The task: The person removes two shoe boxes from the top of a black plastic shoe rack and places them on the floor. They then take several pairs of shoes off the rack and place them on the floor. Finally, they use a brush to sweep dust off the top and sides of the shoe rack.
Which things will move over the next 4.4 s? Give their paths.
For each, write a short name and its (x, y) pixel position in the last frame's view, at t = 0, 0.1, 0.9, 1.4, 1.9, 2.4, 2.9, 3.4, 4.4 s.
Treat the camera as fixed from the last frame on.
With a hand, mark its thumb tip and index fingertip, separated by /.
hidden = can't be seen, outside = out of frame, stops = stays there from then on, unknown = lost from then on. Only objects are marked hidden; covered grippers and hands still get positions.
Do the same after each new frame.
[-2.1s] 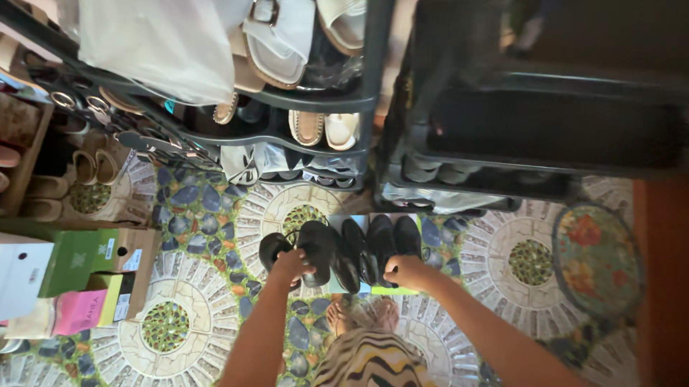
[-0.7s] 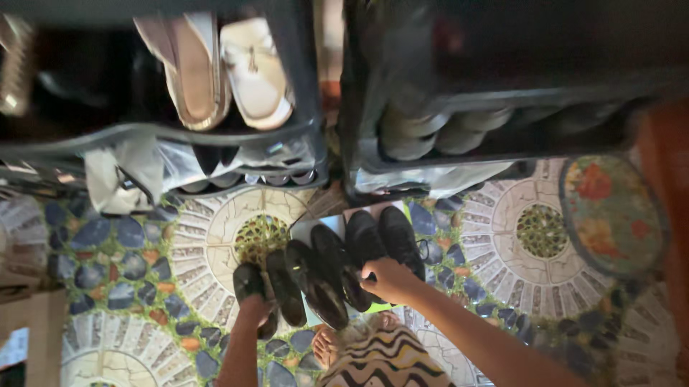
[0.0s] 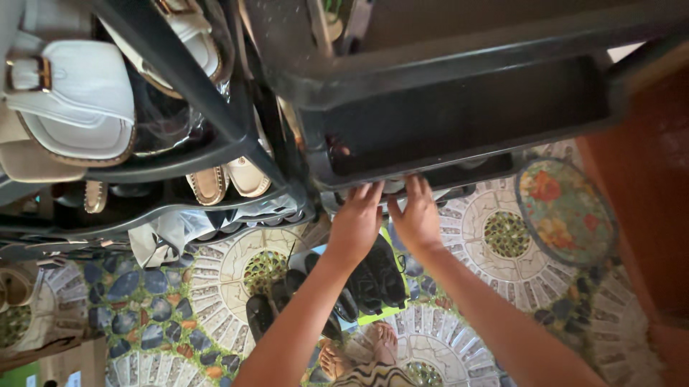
pair of black loafers with white stitching: (383, 189) (387, 187) (376, 197) (395, 203) (449, 242) (490, 312) (492, 315) (480, 275) (435, 235)
left hand: (379, 208)/(381, 180) (374, 203)/(377, 182) (347, 172)/(345, 160) (388, 234)/(383, 218) (461, 308)/(487, 272) (492, 356)/(506, 332) (497, 357)/(499, 335) (493, 322)/(492, 301) (440, 270)/(434, 258)
right hand: (392, 197)/(404, 172) (393, 190)/(409, 162) (395, 170)/(396, 161) (417, 222)/(430, 213) (481, 302)/(493, 291) (518, 359)/(518, 333) (528, 353)/(522, 334) (506, 311)/(501, 301) (463, 261)/(457, 258)

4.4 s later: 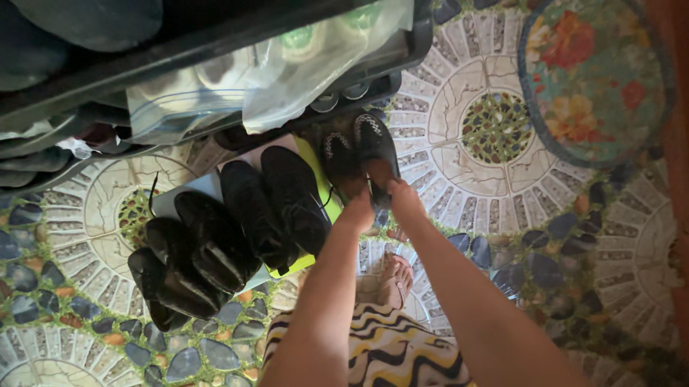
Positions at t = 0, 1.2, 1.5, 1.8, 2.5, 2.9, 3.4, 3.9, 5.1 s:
pair of black loafers with white stitching: (360, 161) (349, 274) stops
pair of black lace-up shoes: hidden (325, 74) (324, 80) (323, 79) (328, 78) (348, 83) (362, 150) (394, 323) (430, 284)
pair of dark slip-ons with navy insoles: (75, 30) (75, 30) (75, 30) (75, 30) (75, 30) (75, 30) (75, 30) (75, 30) (207, 143)
left hand: (369, 207)/(365, 190) (302, 92)/(282, 68) (308, 87)/(288, 69) (298, 68)/(284, 54) (297, 108)/(273, 80) (309, 150)/(281, 137) (348, 265)/(321, 246) outside/(373, 357) (219, 183)/(167, 134)
right hand: (397, 193)/(390, 189) (325, 82)/(352, 18) (327, 81)/(351, 32) (341, 60)/(355, 39) (367, 76)/(380, 58) (389, 119)/(410, 107) (436, 234)/(462, 210) outside (419, 320)/(426, 287)

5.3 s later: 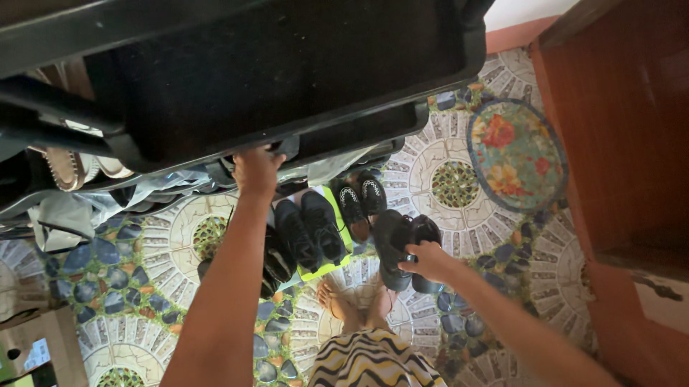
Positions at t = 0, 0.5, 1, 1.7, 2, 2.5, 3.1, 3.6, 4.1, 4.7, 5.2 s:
pair of black lace-up shoes: (408, 248) (406, 241) (393, 204) (398, 199) (367, 191) (330, 193) (335, 196) (303, 182) stops
pair of dark slip-ons with navy insoles: (266, 149) (274, 161) (318, 182) (339, 202) (309, 198) (275, 197) (280, 205) (258, 185) stops
white shoes in a Crocs plastic bag: (336, 166) (336, 166) (336, 166) (336, 166) (336, 166) (336, 166) (336, 166) (336, 166) (336, 166) (331, 139) (338, 136)
left hand: (285, 156)/(271, 146) (289, 172)/(274, 166) (333, 265)/(319, 259) (344, 278)/(331, 274) (319, 263)/(306, 259) (310, 256)/(298, 252) (319, 260)/(311, 252) (300, 203)/(298, 202) (272, 153)/(265, 164) (277, 145)/(273, 140) (282, 141)/(286, 137)
right hand: (401, 269)/(407, 252) (400, 260)/(408, 245) (401, 238)/(403, 218) (404, 238)/(408, 224) (378, 232)/(380, 218) (357, 232)/(352, 221) (365, 230)/(363, 225) (333, 169)/(335, 159) (341, 127)/(359, 137) (359, 120)/(347, 125) (352, 122)/(350, 124)

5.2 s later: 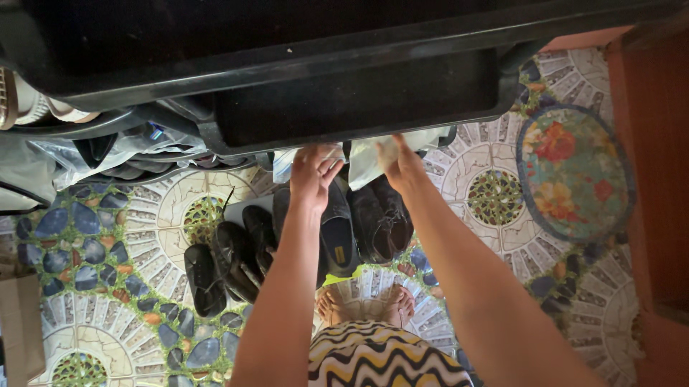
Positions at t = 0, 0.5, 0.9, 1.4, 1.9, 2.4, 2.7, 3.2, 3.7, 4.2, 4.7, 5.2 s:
cream shoes in a clear zip bag: (307, 161) (311, 174) (314, 191) (312, 196) (314, 194) (314, 213) (334, 263) (420, 258) (457, 189) (449, 187) (441, 208) (441, 208)
white shoes in a Crocs plastic bag: (388, 152) (391, 158) (392, 163) (395, 163) (395, 163) (395, 163) (395, 163) (395, 163) (395, 163) (395, 163) (395, 163) (406, 150)
left hand: (319, 148)/(323, 144) (313, 161)/(322, 156) (323, 198)/(338, 202) (273, 194)/(260, 204) (304, 201)/(280, 192) (304, 258)/(294, 233) (335, 322)/(316, 293) (420, 309)/(393, 282) (444, 224)/(432, 219) (431, 215)/(435, 210) (488, 166)/(483, 143) (380, 138)/(367, 121)
right hand: (396, 132)/(391, 134) (392, 136)/(388, 140) (391, 144)/(382, 147) (392, 202)/(379, 208) (350, 187)/(344, 189) (360, 226)/(344, 225) (380, 279)/(374, 268) (457, 281)/(442, 278) (479, 211)/(472, 210) (461, 213)/(468, 210) (483, 166)/(495, 150) (444, 124)/(455, 107)

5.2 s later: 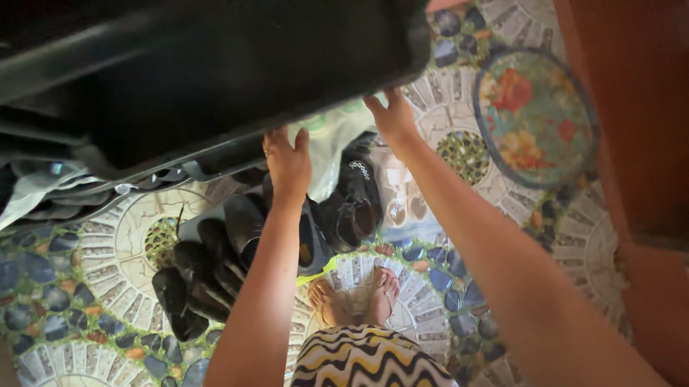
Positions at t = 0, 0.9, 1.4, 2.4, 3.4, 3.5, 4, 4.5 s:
white shoes in a Crocs plastic bag: (334, 134) (333, 139) (327, 140) (316, 198) (416, 258) (418, 262) (438, 256) (422, 188)
left hand: (305, 128)/(287, 114) (303, 102)/(281, 91) (308, 88)/(286, 73) (318, 238)/(313, 221) (398, 279)/(399, 279) (404, 295)/(404, 296) (419, 271)/(409, 261) (405, 201)/(409, 189)
right hand: (368, 98)/(378, 76) (338, 72)/(344, 51) (344, 57)/(338, 47) (363, 174)/(378, 158) (439, 247)/(445, 235) (438, 248)/(435, 232) (464, 247)/(463, 239) (452, 187)/(450, 179)

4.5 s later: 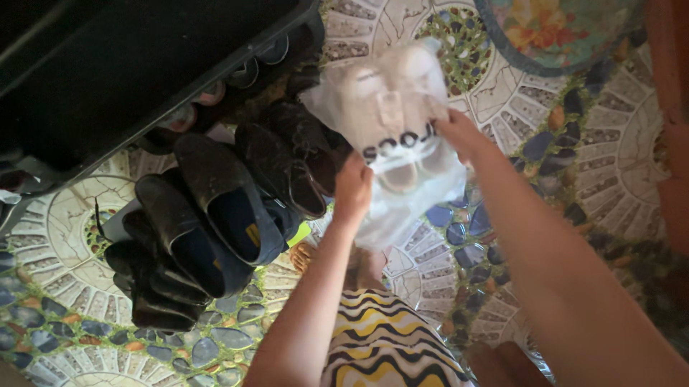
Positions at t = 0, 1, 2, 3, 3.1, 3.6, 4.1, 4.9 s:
white shoes in a Crocs plastic bag: (393, 140) (383, 153) (382, 142) stops
pair of canvas sneakers with white laces: (257, 61) (257, 61) (257, 61) (257, 61) (257, 61) (265, 91) (273, 94) (277, 113)
left hand: (366, 168)/(370, 149) (282, 193)/(266, 170) (286, 244)/(237, 206) (292, 253)/(239, 209) (288, 247)/(238, 208) (282, 250)/(235, 209) (280, 250)/(239, 209) (284, 243)/(241, 203)
right hand: (437, 126)/(435, 114) (356, 163)/(354, 129) (336, 228)/(334, 193) (296, 146)/(294, 113) (293, 137)/(284, 103) (271, 120)/(264, 86) (268, 102)/(261, 77) (295, 149)/(294, 128)

